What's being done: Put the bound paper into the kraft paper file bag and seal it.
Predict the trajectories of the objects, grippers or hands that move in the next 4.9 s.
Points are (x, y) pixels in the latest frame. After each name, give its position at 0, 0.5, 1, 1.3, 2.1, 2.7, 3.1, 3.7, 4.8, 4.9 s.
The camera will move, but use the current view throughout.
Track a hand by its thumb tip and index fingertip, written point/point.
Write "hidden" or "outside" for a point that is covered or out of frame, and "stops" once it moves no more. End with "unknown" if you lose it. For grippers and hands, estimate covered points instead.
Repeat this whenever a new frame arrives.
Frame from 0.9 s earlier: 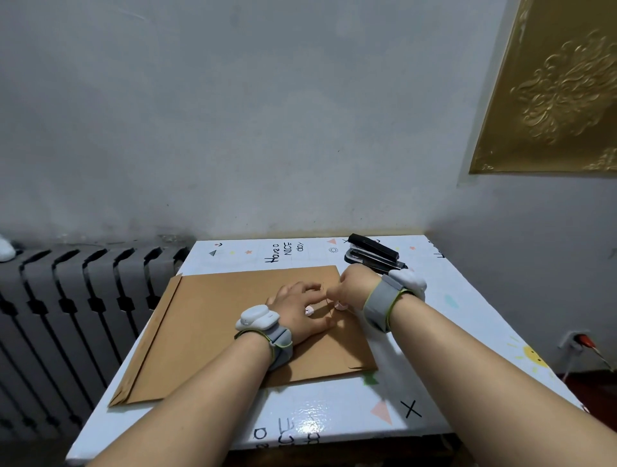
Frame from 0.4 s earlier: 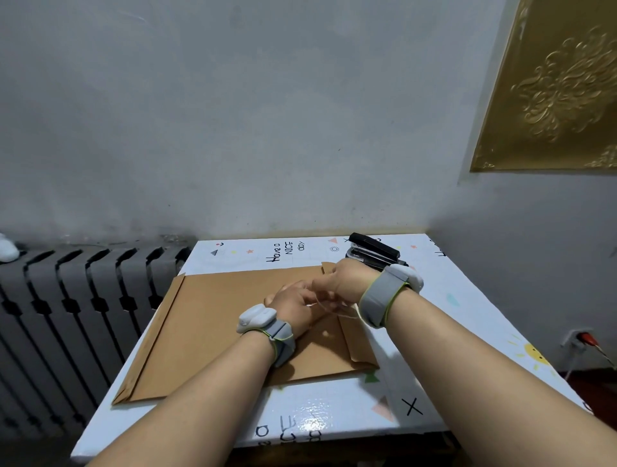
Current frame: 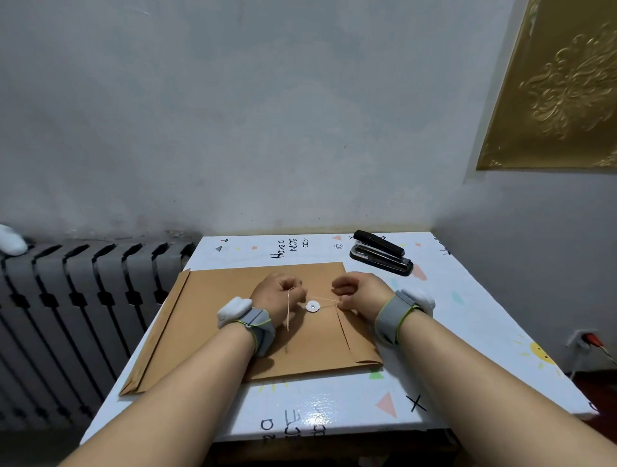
left hand: (307, 290)/(304, 300) (300, 314)/(296, 313) (300, 284)/(295, 287) (304, 272)/(303, 283) (313, 309)/(306, 304) (289, 298)/(297, 289) (286, 294)/(288, 277) (291, 300)/(292, 283) (284, 299)/(290, 281) (285, 298)/(291, 282)
right hand: (341, 311)/(332, 292) (316, 305)/(319, 302) (325, 295)/(321, 291) (312, 290)/(298, 291) (326, 297)/(327, 297) (299, 316)/(299, 312) (304, 296)/(304, 291) (303, 313)/(306, 311) (310, 283)/(307, 283) (329, 271)/(329, 268)

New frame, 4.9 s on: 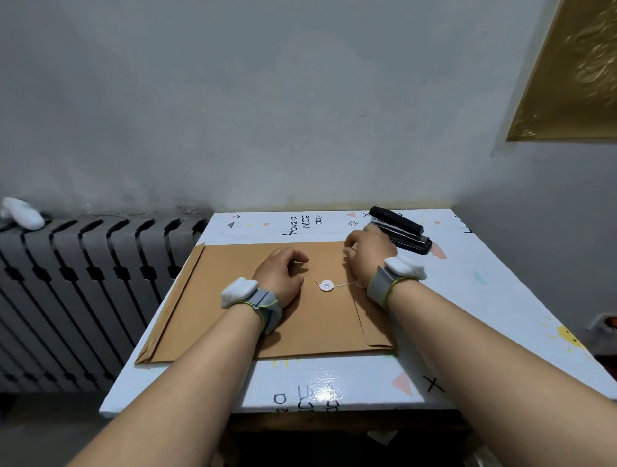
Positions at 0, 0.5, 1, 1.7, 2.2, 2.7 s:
brown kraft paper file bag: (276, 296) (275, 296) (290, 233) (302, 227) (301, 278) (295, 273)
left hand: (299, 275)/(305, 258) (305, 281)/(297, 258) (299, 258)/(330, 222) (254, 187)/(224, 167) (279, 256)/(263, 239) (335, 263)/(325, 240)
right hand: (345, 248)/(345, 245) (362, 276)/(372, 278) (381, 197)/(383, 206) (347, 204)/(354, 201) (337, 259)/(356, 244) (386, 239)/(398, 210)

